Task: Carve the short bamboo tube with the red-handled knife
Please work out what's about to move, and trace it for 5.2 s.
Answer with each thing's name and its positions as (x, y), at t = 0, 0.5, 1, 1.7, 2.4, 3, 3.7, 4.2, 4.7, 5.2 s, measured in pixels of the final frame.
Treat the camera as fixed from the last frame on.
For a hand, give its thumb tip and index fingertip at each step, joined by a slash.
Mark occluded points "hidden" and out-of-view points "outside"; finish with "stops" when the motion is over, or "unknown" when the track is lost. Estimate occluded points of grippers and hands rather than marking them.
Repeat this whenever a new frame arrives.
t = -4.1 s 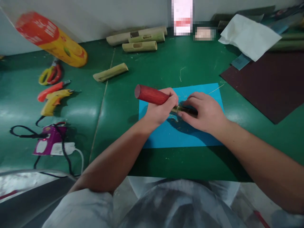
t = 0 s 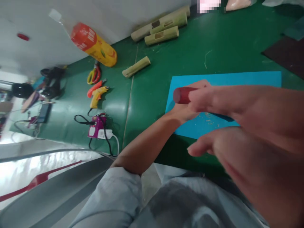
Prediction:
red-handled carving knife: (185, 96) (185, 93) (185, 91) (183, 91) (183, 95) (190, 98) (187, 97) (187, 99) (191, 98) (191, 99)
short green bamboo tube: (221, 105) (221, 105) (221, 105) (221, 105) (214, 104) (214, 104) (213, 102) (214, 102) (217, 101) (217, 102)

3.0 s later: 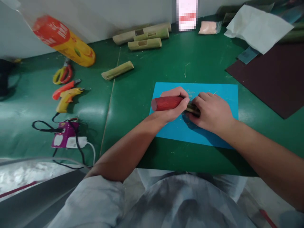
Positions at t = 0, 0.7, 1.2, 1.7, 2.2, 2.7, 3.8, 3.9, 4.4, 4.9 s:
red-handled carving knife: (170, 103) (167, 103) (167, 105) (171, 103) (171, 104) (168, 96) (170, 95) (173, 93) (177, 97) (173, 93)
short green bamboo tube: (190, 109) (190, 107) (190, 108) (193, 107) (193, 107) (193, 106) (194, 107) stops

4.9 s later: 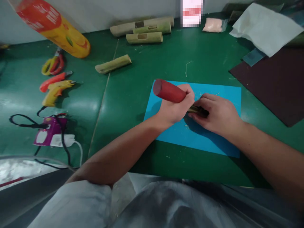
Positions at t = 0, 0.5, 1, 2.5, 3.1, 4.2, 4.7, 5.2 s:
red-handled carving knife: (172, 93) (172, 98) (171, 89) (162, 86) (165, 88) (169, 94) (173, 95) (175, 92)
short green bamboo tube: (196, 110) (196, 110) (194, 109) (189, 109) (190, 109) (192, 110) stops
left hand: (191, 95)/(187, 103) (194, 99)/(188, 106) (191, 102)/(185, 107) (151, 77)/(186, 92) (196, 84)/(191, 87) (195, 100)/(190, 105) (197, 96)/(184, 106) (200, 88)/(184, 104)

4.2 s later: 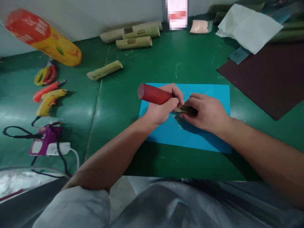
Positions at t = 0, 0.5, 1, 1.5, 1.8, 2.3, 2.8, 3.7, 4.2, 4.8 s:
red-handled carving knife: (158, 96) (161, 97) (163, 93) (157, 86) (159, 89) (164, 93) (161, 84) (162, 87) (160, 93) (159, 94)
left hand: (183, 100)/(179, 106) (185, 96)/(174, 106) (187, 88)/(174, 104) (185, 80)/(169, 101) (186, 81)/(173, 103) (186, 92)/(176, 104) (186, 89)/(173, 103) (186, 87)/(177, 102) (183, 93)/(176, 106) (183, 94)/(176, 106)

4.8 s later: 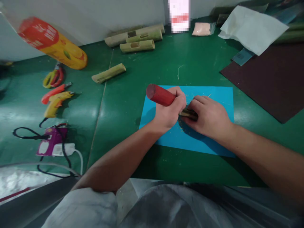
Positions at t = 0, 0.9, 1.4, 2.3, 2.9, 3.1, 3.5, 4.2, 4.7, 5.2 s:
red-handled carving knife: (162, 96) (164, 93) (164, 94) (165, 95) (161, 90) (165, 92) (171, 93) (166, 90) (170, 94) (162, 92)

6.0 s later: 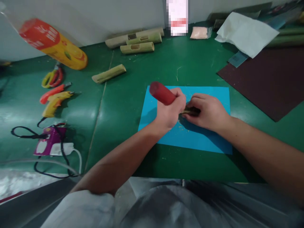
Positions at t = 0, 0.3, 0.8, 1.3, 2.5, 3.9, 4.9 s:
red-handled carving knife: (163, 94) (165, 92) (167, 89) (162, 92) (165, 92) (165, 91) (164, 89)
left hand: (189, 95)/(179, 106) (189, 87)/(179, 104) (186, 99)/(176, 108) (184, 91)/(178, 104) stops

